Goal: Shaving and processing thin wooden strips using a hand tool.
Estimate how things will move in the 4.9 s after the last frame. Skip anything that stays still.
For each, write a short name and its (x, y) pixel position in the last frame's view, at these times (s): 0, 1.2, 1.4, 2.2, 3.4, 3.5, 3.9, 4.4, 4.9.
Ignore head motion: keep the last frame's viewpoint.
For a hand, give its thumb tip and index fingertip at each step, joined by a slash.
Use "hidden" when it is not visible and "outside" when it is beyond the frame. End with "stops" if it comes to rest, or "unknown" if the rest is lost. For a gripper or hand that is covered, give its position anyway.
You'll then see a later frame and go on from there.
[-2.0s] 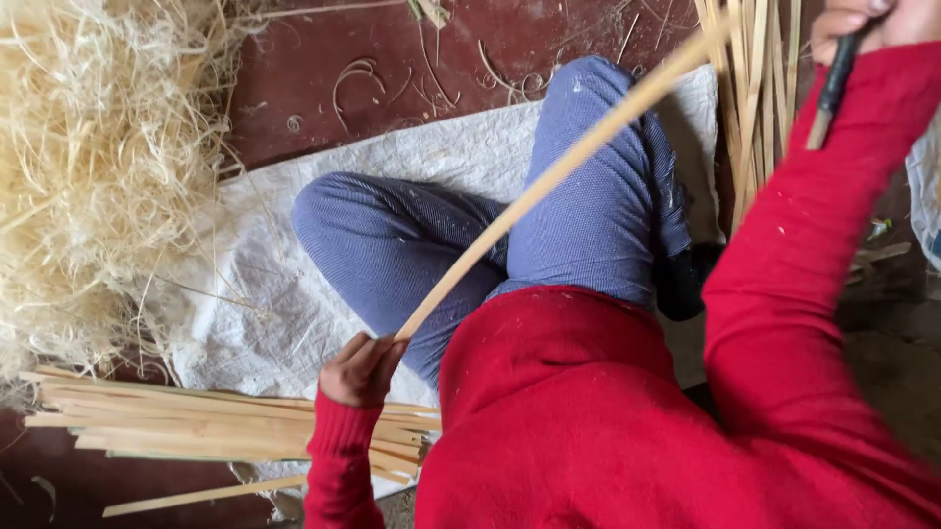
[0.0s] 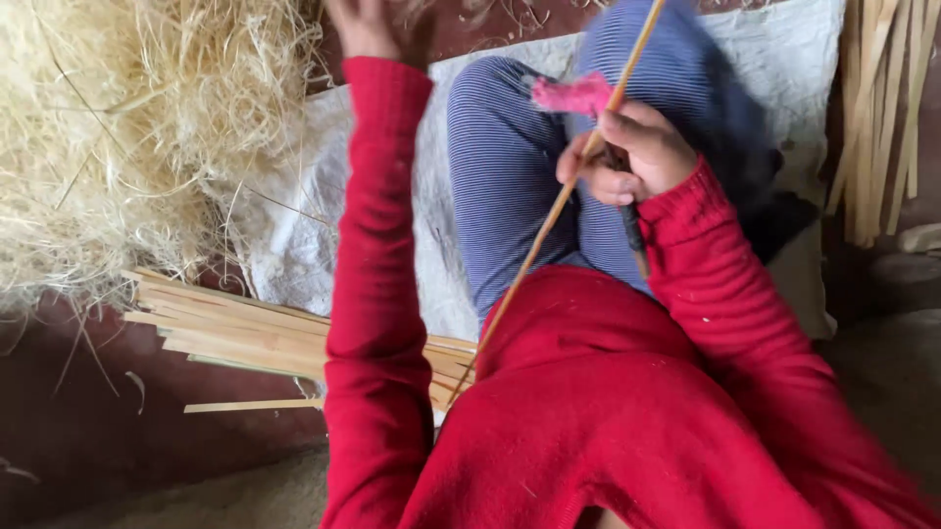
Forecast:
thin bamboo strip: (570, 184) (518, 85) (549, 71) (562, 59) (611, 101) (605, 65) outside (640, 62) outside
black-handled knife: (629, 217) (602, 134) (634, 113) (645, 118) (718, 45) outside (687, 74) outside (710, 70)
right hand: (605, 113)/(564, 173) (538, 104)/(519, 88) (569, 80)/(561, 76) (574, 78)/(562, 72) outside outside (629, 20)/(608, 4) outside outside/(649, 28)

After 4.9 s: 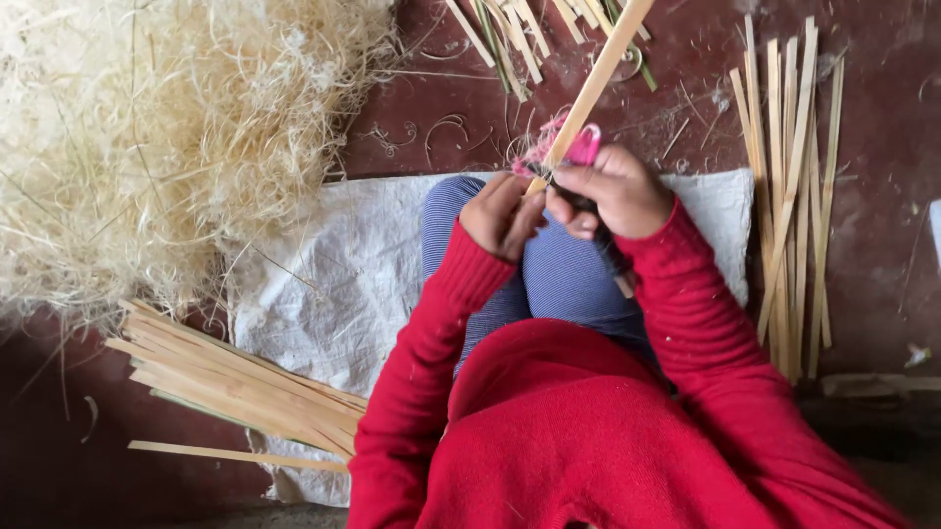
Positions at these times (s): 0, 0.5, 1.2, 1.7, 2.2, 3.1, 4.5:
thin bamboo strip: (551, 162) (541, 176) (533, 234) (462, 228) (493, 192) (479, 168) (454, 252)
black-handled knife: (597, 231) (607, 219) (642, 202) (612, 156) (575, 224) (540, 239) (612, 79)
left hand: (545, 197)/(545, 195) (523, 202)/(517, 203) (512, 266)/(509, 267) (456, 255)/(460, 260) (484, 217)/(486, 230) (475, 226)/(475, 225) (450, 275)/(456, 276)
right hand: (553, 162)/(557, 196) (564, 152)/(549, 151) (604, 146)/(590, 145) (597, 73)/(573, 80) (533, 169)/(535, 183) (477, 207)/(494, 226) (589, 5)/outside

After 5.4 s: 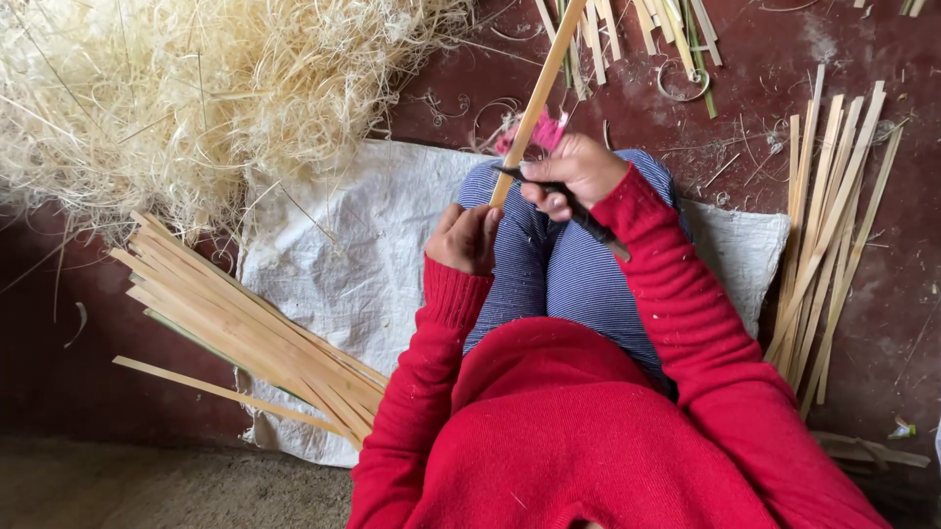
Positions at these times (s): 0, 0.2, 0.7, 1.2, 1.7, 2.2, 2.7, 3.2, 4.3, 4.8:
thin bamboo strip: (503, 188) (499, 196) (483, 238) (481, 194) (518, 185) (507, 235) (451, 216) (497, 166) (503, 179) (510, 183)
black-handled knife: (572, 209) (576, 191) (569, 179) (601, 163) (590, 194) (642, 164) (645, 124) (564, 216) (586, 205) (580, 195)
left hand: (496, 209)/(494, 219) (495, 217)/(497, 224) (480, 258)/(482, 263) (474, 217)/(477, 221) (505, 209)/(501, 214) (487, 268)/(485, 267) (443, 247)/(447, 259) (483, 187)/(489, 198) (495, 201)/(496, 204) (503, 208)/(502, 209)
right hand: (519, 170)/(520, 172) (527, 149)/(520, 138) (534, 134)/(512, 124) (577, 107)/(562, 98) (549, 147)/(541, 123) (615, 106)/(602, 88) (635, 50)/(631, 46) (508, 170)/(517, 175) (552, 149)/(540, 139) (536, 148)/(525, 124)

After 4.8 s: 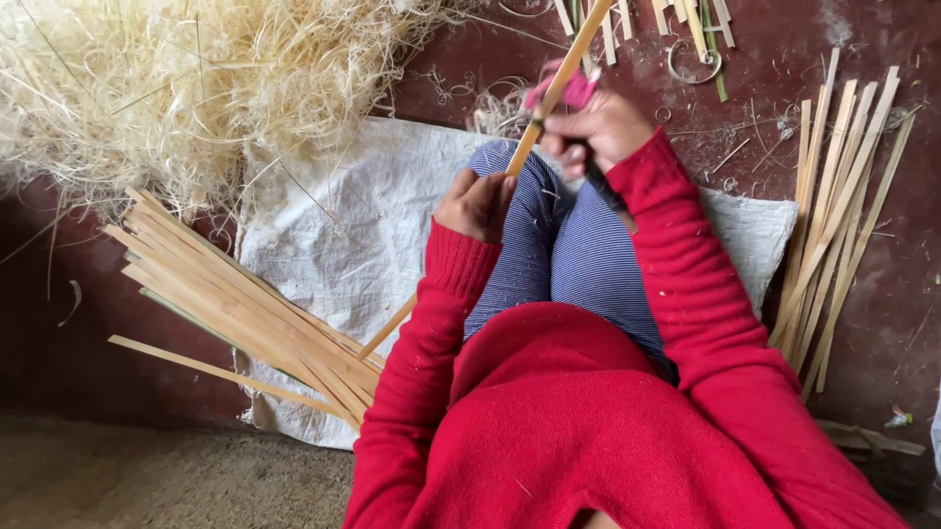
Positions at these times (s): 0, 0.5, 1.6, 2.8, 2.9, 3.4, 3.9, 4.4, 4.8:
thin bamboo strip: (519, 159) (510, 194) (529, 176) (170, 205) (204, 260) (566, 134) (606, 109) (580, 101) (592, 103)
black-handled knife: (591, 172) (600, 151) (611, 179) (664, 146) (658, 160) (624, 189) (646, 179) (648, 172) (667, 180)
left hand: (512, 184)/(510, 185) (498, 220)/(497, 224) (511, 202)/(509, 204) (286, 227)/(280, 236) (183, 259)/(147, 276) (459, 155)/(471, 144) (370, 171)/(353, 149) (562, 224)/(563, 195) (497, 155)/(466, 115)
right hand: (547, 123)/(536, 97) (560, 105)/(549, 88) (569, 135)/(562, 98) (674, 56)/(634, 65) (676, 66)/(631, 82) (637, 88)/(597, 126) (667, 92)/(651, 117) (690, 78)/(667, 87) (713, 90)/(693, 90)

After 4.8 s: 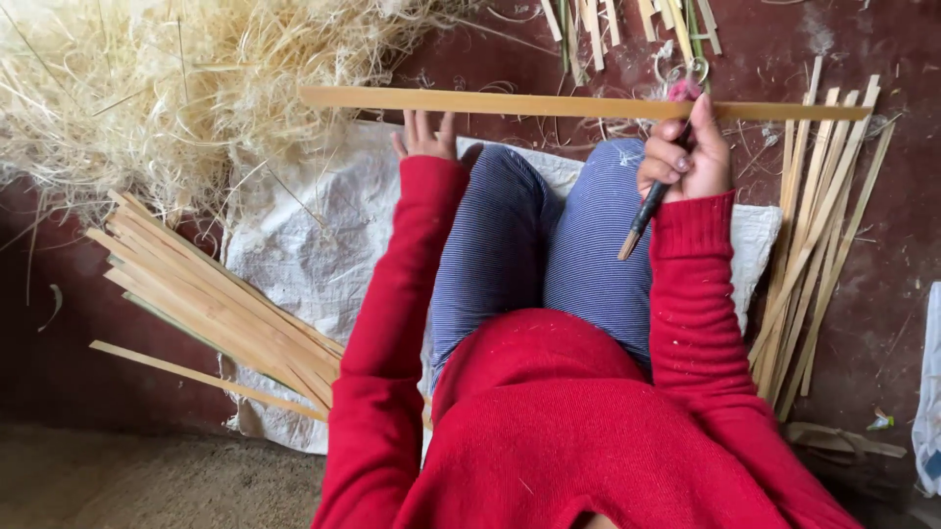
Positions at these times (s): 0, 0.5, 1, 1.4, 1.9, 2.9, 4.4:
thin bamboo strip: (585, 107) (531, 88) (573, 79) (556, 131) (498, 212) (506, 170) (496, 154)
black-handled knife: (659, 185) (594, 208) (639, 169) (607, 187) (651, 156) (573, 194) (555, 200)
left hand: (490, 158)/(459, 116) (515, 89)/(543, 73) (559, 93)/(543, 82) (543, 147)/(525, 153) (490, 222)/(480, 233) (492, 195)/(480, 200) (492, 167)/(489, 179)
right hand: (705, 97)/(685, 96) (596, 134)/(568, 139) (640, 103)/(636, 121) (579, 124)/(577, 100) (628, 98)/(619, 76) (531, 142)/(543, 150) (510, 142)/(518, 152)

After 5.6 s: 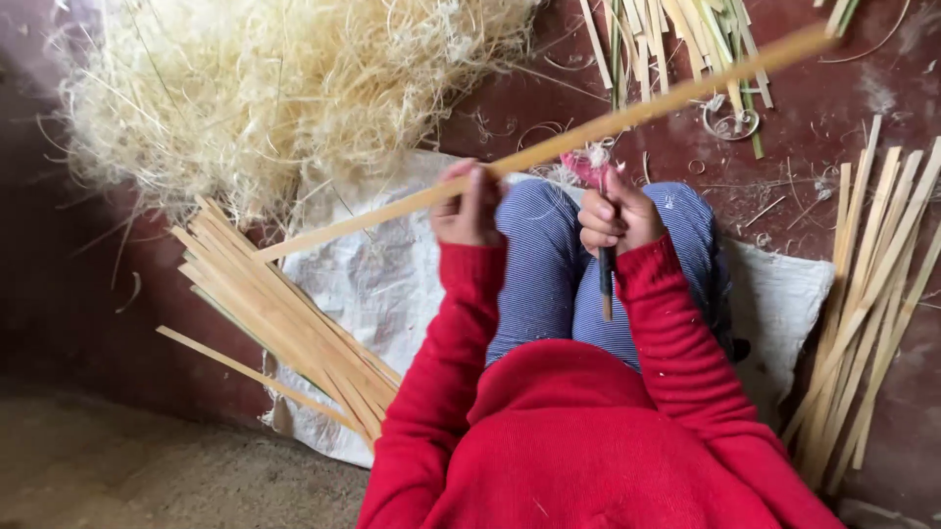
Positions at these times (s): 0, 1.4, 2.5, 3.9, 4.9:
thin bamboo strip: (537, 154) (491, 210) (598, 152) (572, 201) (571, 194)
black-handled knife: (604, 247) (631, 229) (659, 231) (666, 221) (631, 236)
left hand: (479, 175)/(474, 170) (482, 234)/(487, 202) (582, 179)/(576, 162) (552, 241)/(539, 207) (545, 226)/(543, 231)
right hand: (606, 169)/(604, 208) (654, 134)/(639, 182) (661, 152)/(642, 177) (653, 152)/(653, 167) (602, 171)/(606, 181)

